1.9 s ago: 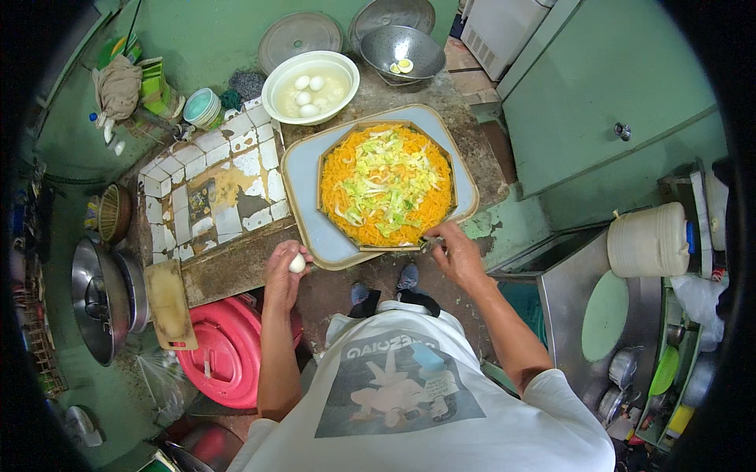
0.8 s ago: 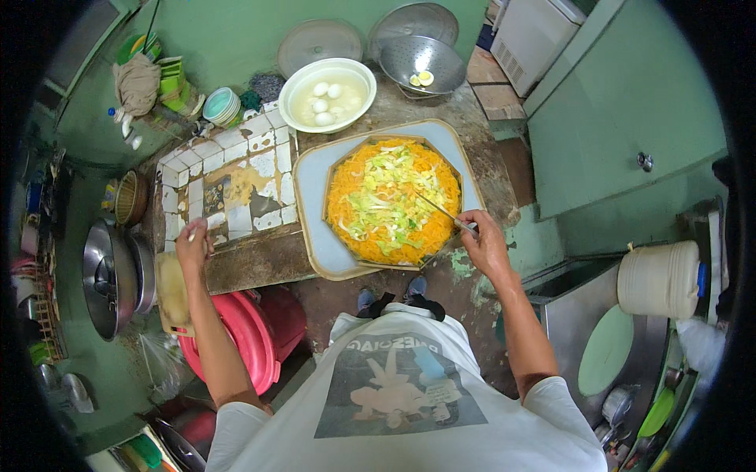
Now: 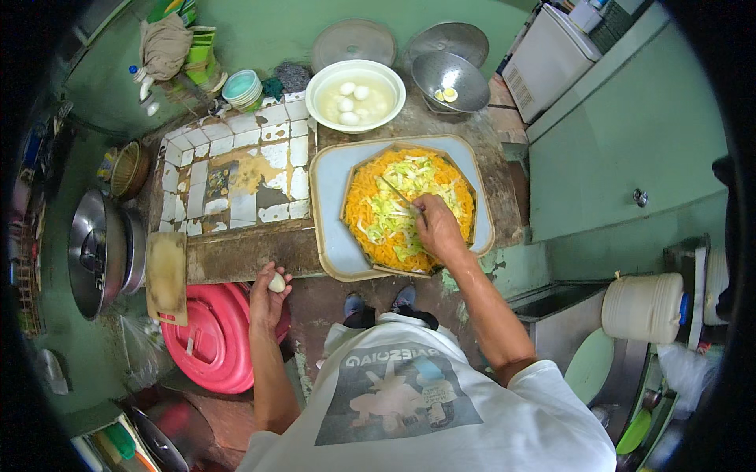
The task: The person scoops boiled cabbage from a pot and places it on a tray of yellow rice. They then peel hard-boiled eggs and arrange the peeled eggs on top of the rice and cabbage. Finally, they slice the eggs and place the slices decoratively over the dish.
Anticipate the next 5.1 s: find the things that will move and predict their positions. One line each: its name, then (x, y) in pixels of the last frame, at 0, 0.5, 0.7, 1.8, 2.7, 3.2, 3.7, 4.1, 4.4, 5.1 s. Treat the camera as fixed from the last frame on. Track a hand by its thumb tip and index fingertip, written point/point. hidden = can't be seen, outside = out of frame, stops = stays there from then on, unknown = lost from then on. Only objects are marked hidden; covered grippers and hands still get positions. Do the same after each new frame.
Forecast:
small kitchen knife: (405, 198) (457, 239) (461, 244) (464, 242) (477, 271) (457, 253) (372, 254) (360, 247) (353, 251) (398, 243)
peeled hard-boiled egg: (276, 282) (286, 252) (293, 249) (316, 236) (310, 237) (318, 238) (350, 224) (342, 223) (339, 237) (331, 249)
left hand: (269, 272)/(273, 263) (286, 250)/(288, 237) (292, 247)/(295, 233) (317, 237)/(318, 218) (310, 238)/(312, 222) (319, 239)/(322, 221) (356, 232)/(352, 205) (348, 228)/(344, 205) (340, 238)/(339, 217) (333, 246)/(333, 228)
right hand: (420, 217)/(420, 203) (467, 257)/(468, 247) (466, 271)/(469, 261) (472, 264)/(474, 253) (487, 287)/(490, 276) (469, 273)/(471, 266) (378, 280)/(379, 276) (364, 264)/(371, 261) (356, 267)/(366, 266) (423, 260)/(415, 248)

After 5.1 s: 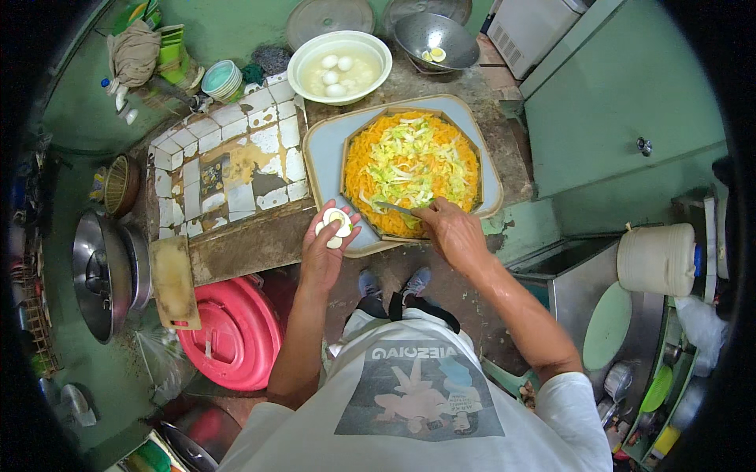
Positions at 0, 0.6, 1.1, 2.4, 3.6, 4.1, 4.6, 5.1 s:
small kitchen knife: (404, 210) (459, 222) (448, 238) (443, 232) (409, 239) (385, 241) (372, 245) (383, 240)
peeled hard-boiled egg: (335, 225) (377, 228) (425, 225) (417, 219) (380, 220) (364, 217) stops
left hand: (336, 222)/(334, 204) (377, 225)/(372, 208) (430, 223)/(424, 207) (423, 215)/(420, 205) (389, 215)/(387, 203) (372, 213)/(374, 204) (366, 211)/(371, 204) (372, 207)/(375, 196)
right hand: (433, 225)/(423, 213) (463, 231)/(456, 218) (464, 261)/(459, 246) (451, 248)/(443, 241) (411, 256)/(409, 245) (387, 259)/(388, 247) (368, 261)/(371, 247) (388, 257)/(387, 243)

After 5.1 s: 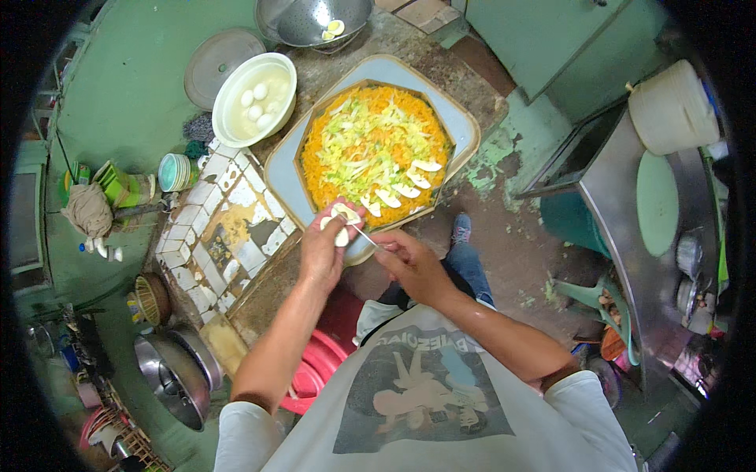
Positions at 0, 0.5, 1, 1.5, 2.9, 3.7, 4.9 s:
small kitchen knife: (370, 240) (443, 162) (459, 151) (461, 135) (436, 111) (468, 163) (442, 177)
peeled hard-boiled egg: (340, 221) (421, 181) (433, 168) (437, 154) (319, 210) (310, 124) (396, 182)
octagonal platter of yellow rice and cabbage: (374, 155) (374, 155) (374, 155) (374, 155) (372, 154) (374, 157) (354, 156)
left hand: (345, 213)/(346, 199) (418, 171)/(413, 165) (427, 162)/(420, 155) (427, 147)/(423, 140) (328, 205)/(321, 200) (316, 129)/(317, 108) (392, 182)/(385, 171)
right hand: (382, 253)/(376, 240) (468, 169)/(457, 167) (476, 150)/(463, 146) (477, 134)/(465, 134) (460, 108)/(450, 112) (467, 178)/(459, 170) (458, 179)/(444, 169)

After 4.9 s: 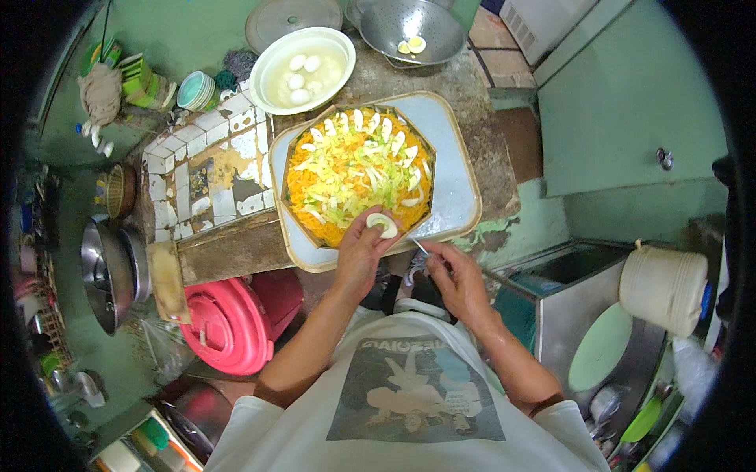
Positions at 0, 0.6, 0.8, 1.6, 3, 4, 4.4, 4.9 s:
small kitchen knife: (422, 248) (406, 237) (407, 238) (383, 266) (345, 267) (400, 205) (389, 229) (375, 245)
peeled hard-boiled egg: (382, 225) (377, 228) (378, 225) (362, 237) (328, 237) (375, 196) (365, 215) (353, 221)
left hand: (378, 225)/(379, 209) (377, 229)/(382, 216) (377, 225)/(382, 213) (361, 235)/(365, 221) (324, 235)/(331, 224) (372, 198)/(372, 185) (360, 215)/(365, 204) (347, 221)/(354, 212)
right hand: (434, 258)/(427, 242) (422, 255)/(417, 244) (419, 253)/(411, 249) (393, 282)/(389, 269) (347, 282)/(346, 268) (415, 225)/(407, 218) (403, 247)/(398, 235) (386, 260)/(382, 247)

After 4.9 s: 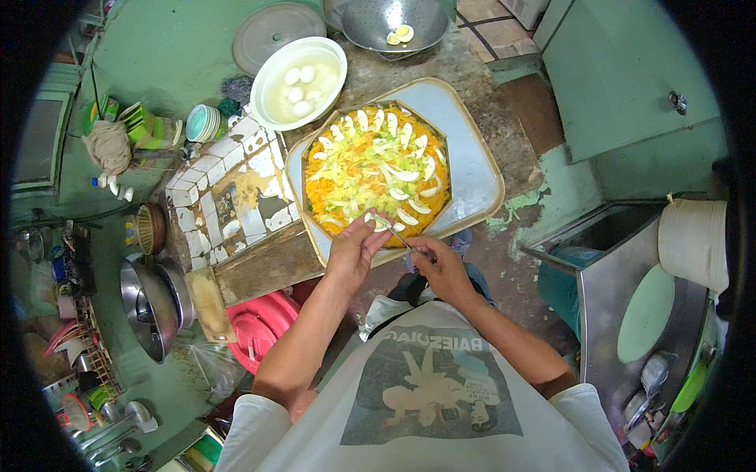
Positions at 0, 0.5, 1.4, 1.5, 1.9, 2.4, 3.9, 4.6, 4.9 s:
small kitchen knife: (402, 241) (388, 244) (366, 239) (363, 239) (341, 239) (423, 197) (416, 103) (591, 197) (594, 189)
peeled hard-boiled egg: (377, 221) (368, 223) (342, 211) (341, 212) (327, 206) hidden hidden hidden hidden
cut piece of boiled egg with yolk: (393, 38) (393, 38) (393, 38) (393, 38) (393, 38) (393, 38) (393, 38) (369, 48) (372, 55)
left hand: (370, 222)/(377, 211) (360, 221)/(368, 211) (338, 213)/(345, 206) (337, 212)/(345, 204) (324, 206)/(331, 202) (342, 225)/(330, 211) (348, 120)/(345, 116) (378, 48)/(374, 42) (381, 55)/(373, 51)
right hand: (414, 254)/(409, 242) (396, 263)/(394, 250) (368, 253)/(367, 242) (364, 255)/(362, 245) (344, 249)/(342, 241) (431, 215)/(425, 204) (429, 117)/(420, 112) (586, 207)/(579, 200) (588, 198)/(582, 190)

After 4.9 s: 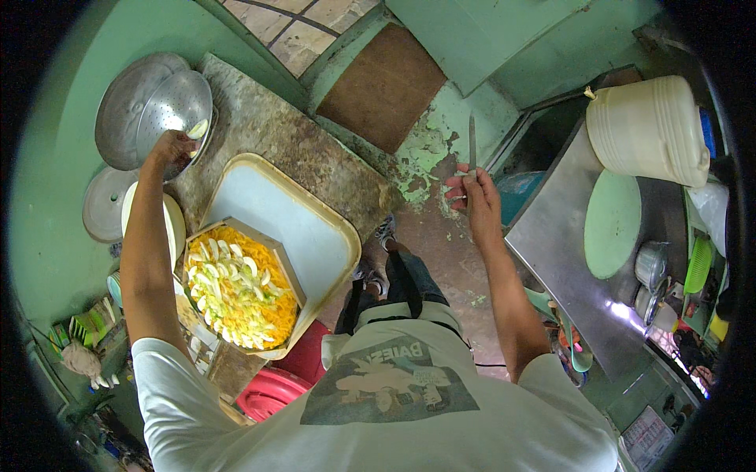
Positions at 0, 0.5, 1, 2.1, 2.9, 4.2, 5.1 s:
small kitchen knife: (472, 159) (474, 222) (452, 280) (303, 359) (308, 341) (314, 307) (309, 280)
cut piece of boiled egg with yolk: (191, 151) (160, 143) (181, 317) (286, 338) (287, 323) (290, 296) (205, 303)
left hand: (198, 145)/(191, 143) (158, 134)/(166, 129) (178, 319)/(178, 298) (278, 346)/(279, 328) (278, 330)/(279, 315) (283, 306)/(283, 292) (210, 307)/(202, 303)
right hand: (469, 177)/(459, 167) (465, 238)/(458, 222) (441, 299)/(436, 278) (320, 369)/(310, 356) (323, 350)/(314, 339) (328, 312)/(319, 302) (325, 290)/(319, 281)

